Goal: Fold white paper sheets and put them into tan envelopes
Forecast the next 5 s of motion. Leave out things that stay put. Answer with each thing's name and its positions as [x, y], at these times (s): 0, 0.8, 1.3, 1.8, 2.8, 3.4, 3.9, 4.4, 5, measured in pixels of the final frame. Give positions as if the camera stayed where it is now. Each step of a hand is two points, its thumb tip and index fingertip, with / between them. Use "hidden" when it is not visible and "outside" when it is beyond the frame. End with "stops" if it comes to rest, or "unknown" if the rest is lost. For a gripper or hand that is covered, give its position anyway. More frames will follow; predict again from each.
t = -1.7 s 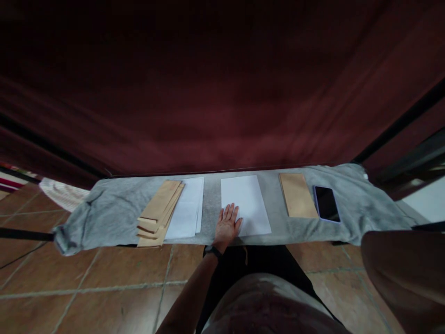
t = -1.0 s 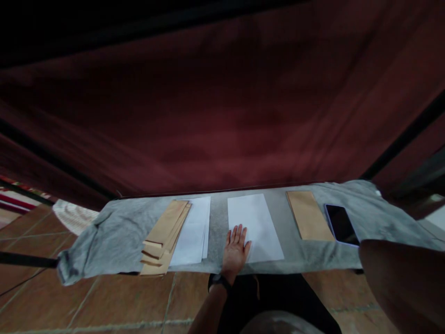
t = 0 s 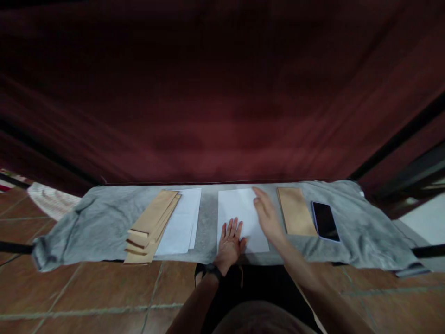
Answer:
white paper sheet: [242, 218] [238, 219] [239, 220] [239, 218] [238, 219] [239, 220] [236, 219] [236, 222] [238, 227]
left hand: [244, 238]/[241, 223] [252, 213]/[251, 202] [236, 202]/[233, 193] [241, 246]/[243, 231] [218, 257]/[228, 244] [221, 247]/[226, 246] [216, 231]/[216, 231] [217, 236]/[215, 224] [218, 238]/[221, 224]
right hand: [248, 208]/[247, 198] [250, 236]/[250, 223] [250, 235]/[251, 222] [252, 234]/[250, 222] [260, 245]/[259, 231] [273, 242]/[259, 232] [263, 230]/[258, 230] [261, 226]/[257, 219] [259, 231]/[257, 221]

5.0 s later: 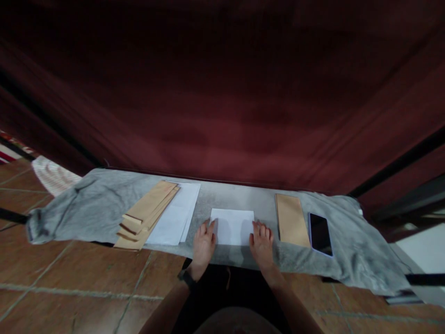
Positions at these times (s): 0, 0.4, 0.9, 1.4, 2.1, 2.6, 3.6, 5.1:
left hand: [211, 235]/[215, 221] [229, 236]/[233, 222] [220, 231]/[215, 218] [240, 226]/[239, 214] [236, 249]/[239, 236] [238, 253]/[241, 236] [234, 234]/[233, 219] [242, 235]/[238, 220]
right hand: [253, 234]/[252, 223] [232, 236]/[233, 223] [246, 239]/[249, 225] [245, 238]/[248, 225] [234, 232]/[230, 224] [233, 219]/[231, 209] [239, 237]/[239, 224] [254, 239]/[255, 227]

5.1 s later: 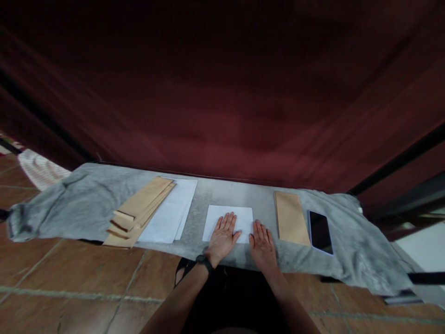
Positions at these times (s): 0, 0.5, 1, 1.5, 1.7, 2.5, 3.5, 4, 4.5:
left hand: [239, 233]/[236, 218] [237, 234]/[237, 218] [241, 234]/[238, 219] [240, 234]/[238, 218] [240, 234]/[237, 218] [212, 227]/[207, 213] [226, 226]/[220, 213] [212, 234]/[210, 222] [210, 225]/[209, 220]
right hand: [253, 237]/[253, 225] [235, 222]/[232, 214] [245, 223]/[247, 211] [243, 237]/[241, 224] [242, 239]/[241, 226] stops

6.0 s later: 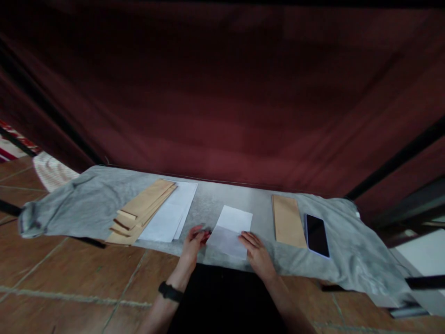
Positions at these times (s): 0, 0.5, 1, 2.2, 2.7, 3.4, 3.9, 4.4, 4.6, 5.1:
left hand: [205, 230]/[202, 227] [245, 229]/[248, 221] [219, 220]/[222, 218] unknown

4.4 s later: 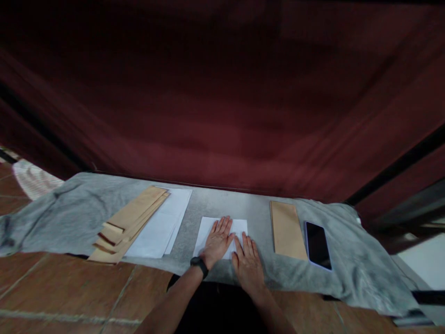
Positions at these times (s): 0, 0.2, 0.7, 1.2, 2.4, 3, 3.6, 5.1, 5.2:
left hand: [232, 235]/[233, 221] [232, 235]/[233, 221] [229, 249]/[232, 234] [230, 249]/[232, 234] [227, 248]/[227, 231] [215, 243]/[213, 228] [229, 237]/[229, 222] [231, 255]/[230, 235] [229, 254]/[230, 235]
right hand: [236, 254]/[236, 238] [236, 254]/[236, 238] [236, 249]/[236, 236] [233, 237]/[234, 225] [234, 246]/[238, 232] [234, 247]/[239, 232] [235, 247]/[238, 232] [239, 237]/[242, 225] [233, 244]/[234, 230]

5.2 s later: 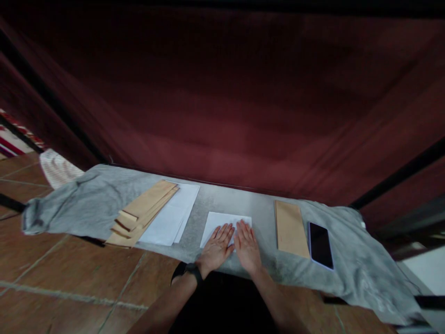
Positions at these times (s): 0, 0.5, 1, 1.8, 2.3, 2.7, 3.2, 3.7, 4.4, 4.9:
left hand: [234, 247]/[235, 230] [231, 239]/[235, 227] [230, 229]/[233, 218] [238, 237]/[240, 225] [232, 235]/[233, 221] [232, 235]/[233, 221] [224, 231]/[222, 218] [231, 227]/[232, 216] [232, 251]/[235, 235] [230, 259]/[236, 240]
right hand: [237, 237]/[239, 225] [229, 260]/[229, 246] [225, 263]/[226, 246] [226, 263]/[227, 249] [243, 257]/[247, 243] [238, 238]/[241, 226] [239, 239]/[244, 227] [239, 238]/[244, 226] [239, 236]/[243, 226] [241, 228]/[243, 217]

